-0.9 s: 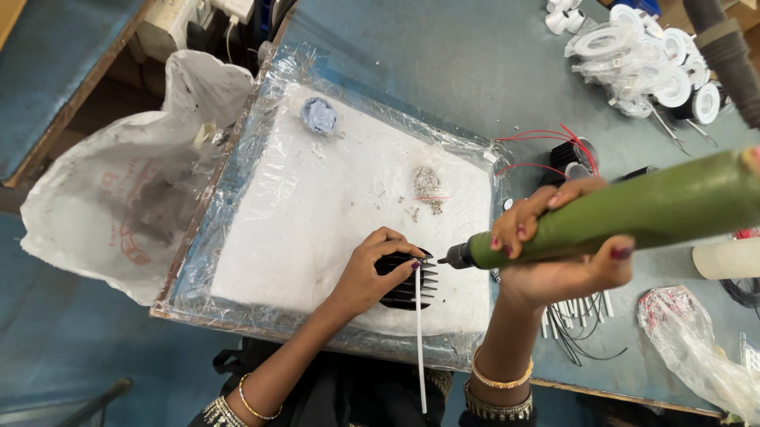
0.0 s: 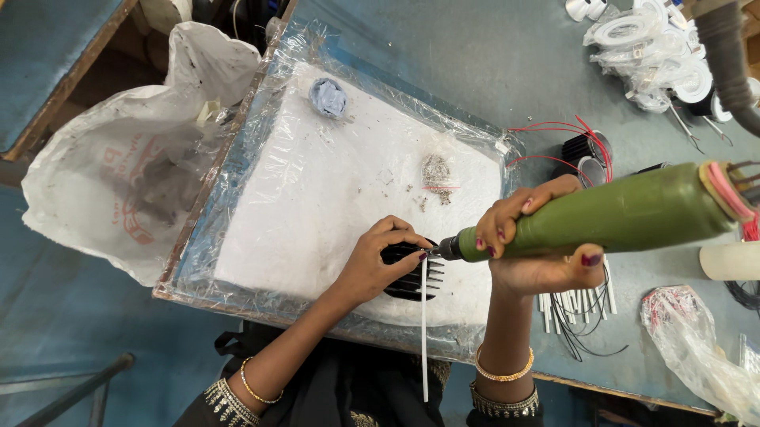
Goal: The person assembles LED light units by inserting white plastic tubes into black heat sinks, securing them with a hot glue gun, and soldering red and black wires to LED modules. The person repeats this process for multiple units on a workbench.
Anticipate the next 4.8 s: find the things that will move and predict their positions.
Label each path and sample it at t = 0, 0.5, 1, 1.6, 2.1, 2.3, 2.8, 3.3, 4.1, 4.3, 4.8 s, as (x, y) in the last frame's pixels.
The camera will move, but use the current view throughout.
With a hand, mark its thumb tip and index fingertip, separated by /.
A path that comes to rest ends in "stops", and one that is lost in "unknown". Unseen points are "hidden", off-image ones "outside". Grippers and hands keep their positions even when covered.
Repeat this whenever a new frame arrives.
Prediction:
green electric screwdriver: (606, 216) (604, 202) (594, 219) (576, 216) (595, 210) (599, 215) (593, 217) (583, 228) (600, 213) (599, 207) (591, 213)
left hand: (419, 261)/(426, 248) (421, 260)/(429, 247) (423, 261)/(429, 249) (416, 304)/(422, 234) (425, 304)/(426, 237) stops
right hand: (607, 251)/(534, 212) (613, 238)/(533, 202) (600, 262)/(536, 210) (510, 231)/(517, 211) (681, 244)/(593, 183) (676, 260)/(569, 202) (646, 251)/(558, 207) (588, 246)/(555, 207) (545, 212)/(552, 198) (540, 206)/(548, 193) (522, 201)/(541, 191)

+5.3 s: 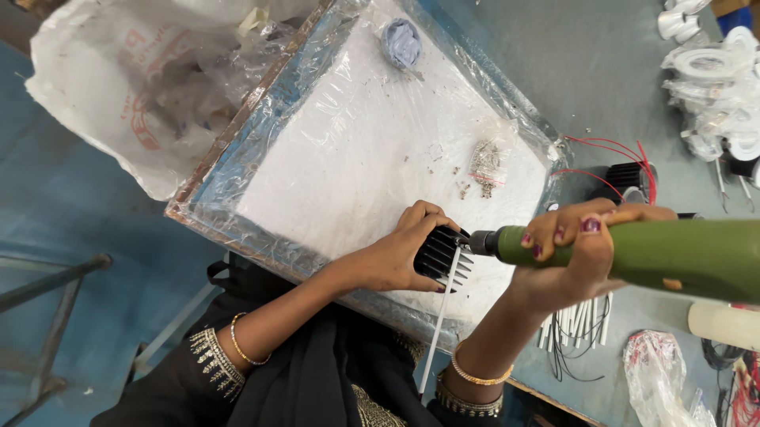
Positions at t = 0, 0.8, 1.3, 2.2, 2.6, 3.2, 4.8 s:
green electric screwdriver: (639, 253) (660, 257) outside outside stops
black finned heat sink with white tube: (442, 257) (441, 254) (445, 237) (497, 189) (553, 60) (587, 10) (587, 10)
left hand: (440, 294)/(455, 228) (440, 292)/(456, 227) (462, 265)/(453, 225) (507, 153)/(515, 178) (491, 149)/(502, 186) (479, 199)/(466, 213) (364, 131)/(369, 137)
right hand: (589, 222)/(616, 218) (581, 218)/(609, 218) (724, 192)/(728, 186) (471, 211)/(566, 186) (564, 28)/(596, 30) outside (556, 261)/(579, 263)

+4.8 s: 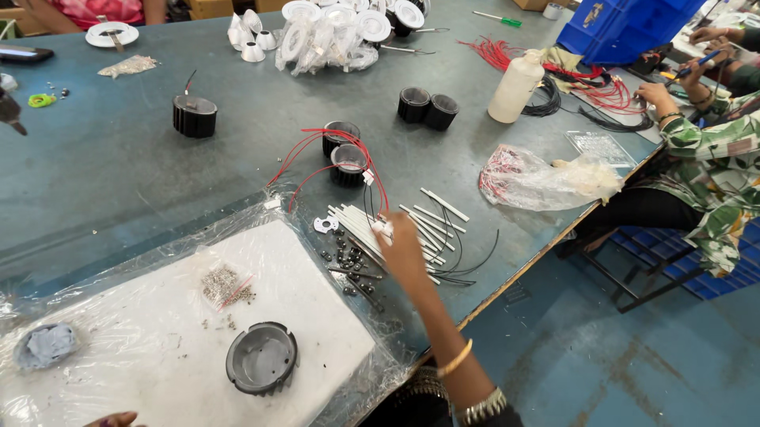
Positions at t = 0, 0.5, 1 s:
LED module with red and black wires: (382, 228) (384, 230) (439, 106)
right hand: (369, 233)/(381, 213) (389, 222)/(395, 218) (448, 102)/(445, 98)

